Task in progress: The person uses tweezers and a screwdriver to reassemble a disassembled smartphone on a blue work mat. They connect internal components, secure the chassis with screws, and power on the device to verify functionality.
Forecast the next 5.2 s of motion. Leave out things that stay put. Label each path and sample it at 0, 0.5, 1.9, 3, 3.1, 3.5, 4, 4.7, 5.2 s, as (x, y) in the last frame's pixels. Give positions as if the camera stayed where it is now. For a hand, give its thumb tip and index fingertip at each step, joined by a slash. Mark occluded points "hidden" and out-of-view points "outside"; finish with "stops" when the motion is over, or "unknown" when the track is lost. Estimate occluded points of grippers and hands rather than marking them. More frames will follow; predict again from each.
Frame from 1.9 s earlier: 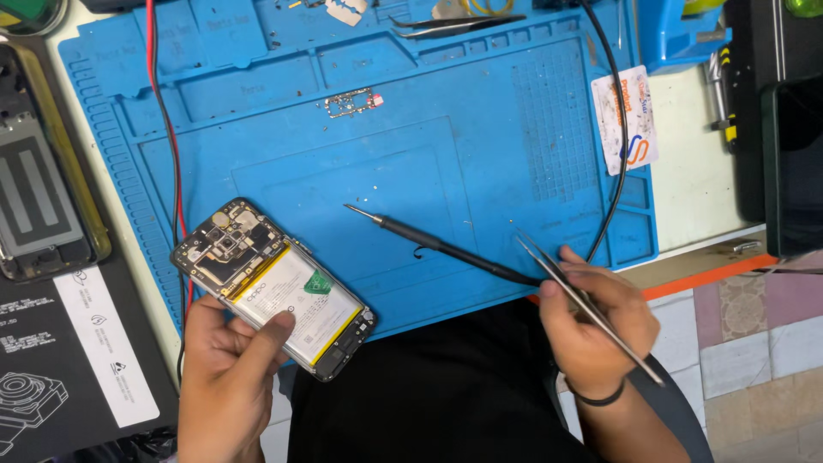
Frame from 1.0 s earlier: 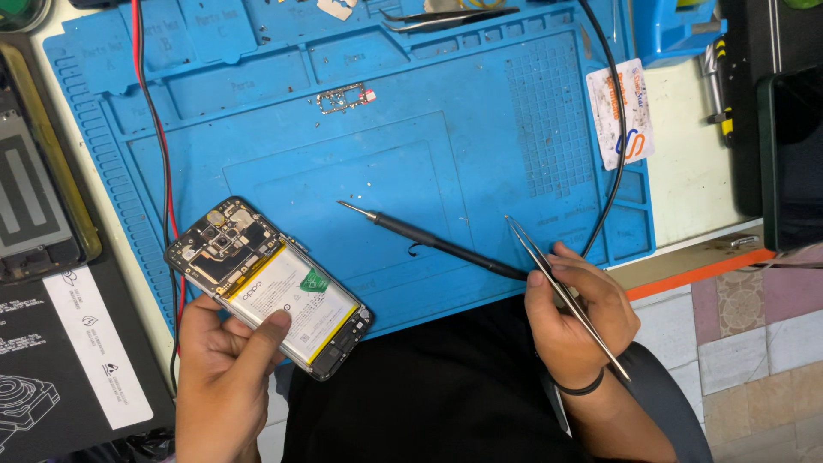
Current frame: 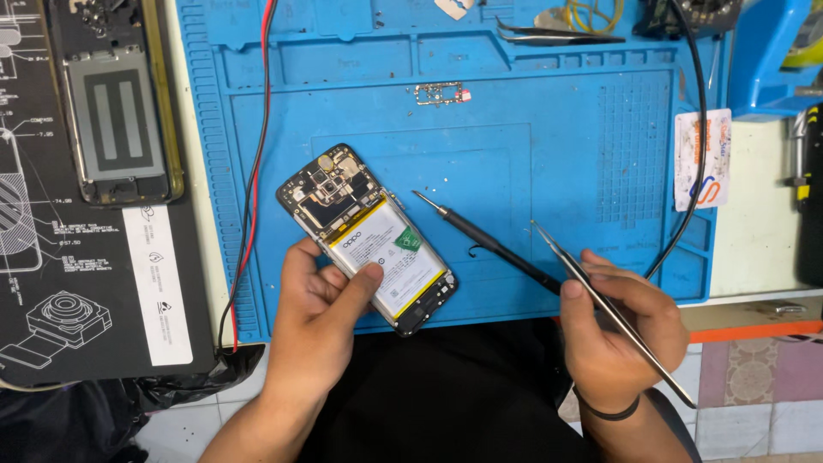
opened smartphone with exposed battery: (368, 239) (386, 232) (399, 233) stops
long silver tweezers: (612, 314) (553, 281) (526, 269) (530, 276) stops
left hand: (370, 268)/(351, 239) (389, 261)/(370, 233) (407, 262)/(387, 235) (414, 265)/(394, 234) stops
right hand: (572, 278)/(604, 284) (503, 251)/(529, 242) (483, 242)/(501, 236) (487, 242)/(516, 241) stops

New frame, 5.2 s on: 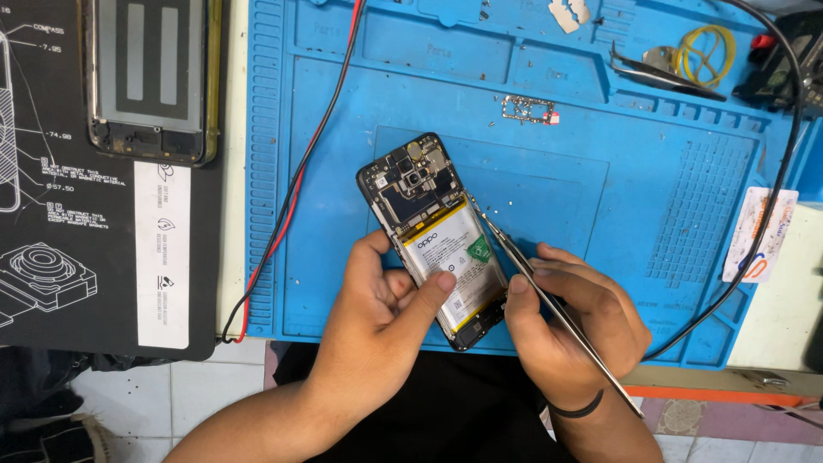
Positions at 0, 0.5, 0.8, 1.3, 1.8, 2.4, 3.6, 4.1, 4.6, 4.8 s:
long silver tweezers: (561, 315) (560, 315) (559, 313) (559, 312) (559, 312) (579, 319) (610, 157) stops
right hand: (521, 267)/(553, 275) (521, 268)/(552, 276) (520, 268)/(551, 275) (519, 267)/(547, 273) (520, 268)/(549, 274) (528, 278)/(566, 275) (563, 189)/(560, 177) stops

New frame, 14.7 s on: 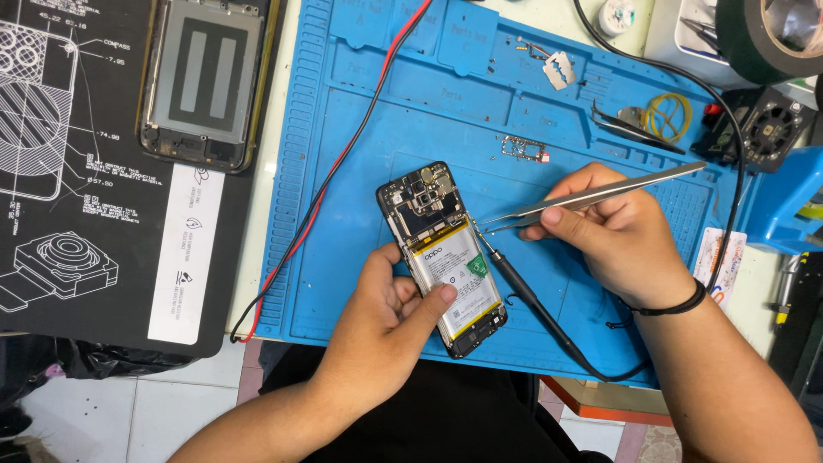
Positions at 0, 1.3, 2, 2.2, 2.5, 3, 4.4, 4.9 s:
opened smartphone with exposed battery: (441, 260) (442, 260) (442, 259) (442, 259) (442, 258) (439, 253) (360, 294) (507, 307)
long silver tweezers: (593, 195) hidden (594, 196) (594, 197) (595, 196) (619, 176) (592, 253) (592, 253)
black corded soldering iron: (529, 298) (529, 298) (529, 298) (529, 298) (529, 298) (529, 298) (592, 295) (666, 305)
left hand: (445, 289)/(428, 251) (446, 288)/(429, 250) (446, 288)/(429, 250) (446, 288)/(429, 250) (445, 287)/(431, 253) (436, 289)/(421, 246) (378, 331)/(381, 300) (504, 351)/(508, 307)

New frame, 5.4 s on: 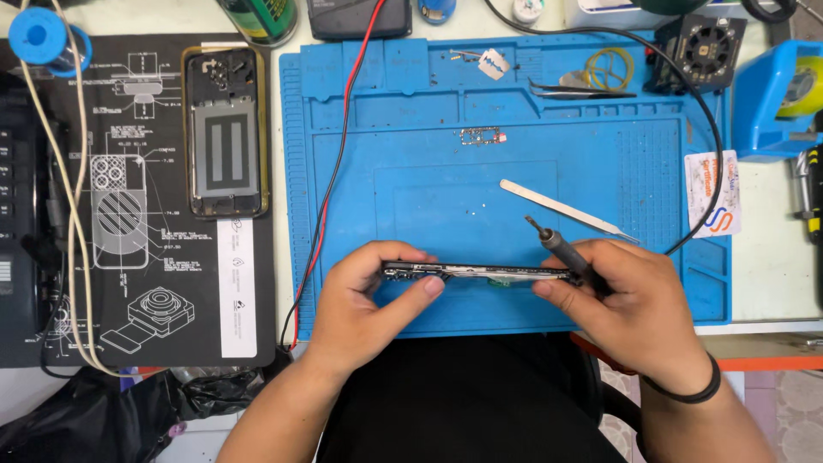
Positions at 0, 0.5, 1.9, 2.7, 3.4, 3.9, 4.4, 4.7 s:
opened smartphone with exposed battery: (476, 273) (473, 277) (463, 285) (470, 286) (490, 285) stops
black corded soldering iron: (572, 258) (542, 265) (482, 257) (524, 235) (811, 235) (706, 242) (705, 200) (705, 181)
left hand: (433, 291)/(426, 262) (449, 282)/(435, 262) (452, 285)/(431, 279) (457, 283)/(430, 278) (463, 287)/(440, 277) stops
right hand: (539, 289)/(555, 265) (529, 290)/(554, 267) (483, 281)/(512, 271) (531, 273)/(535, 246) (793, 263)/(821, 228) (756, 211)/(762, 217) (745, 158)/(762, 170) (730, 141)/(747, 165)

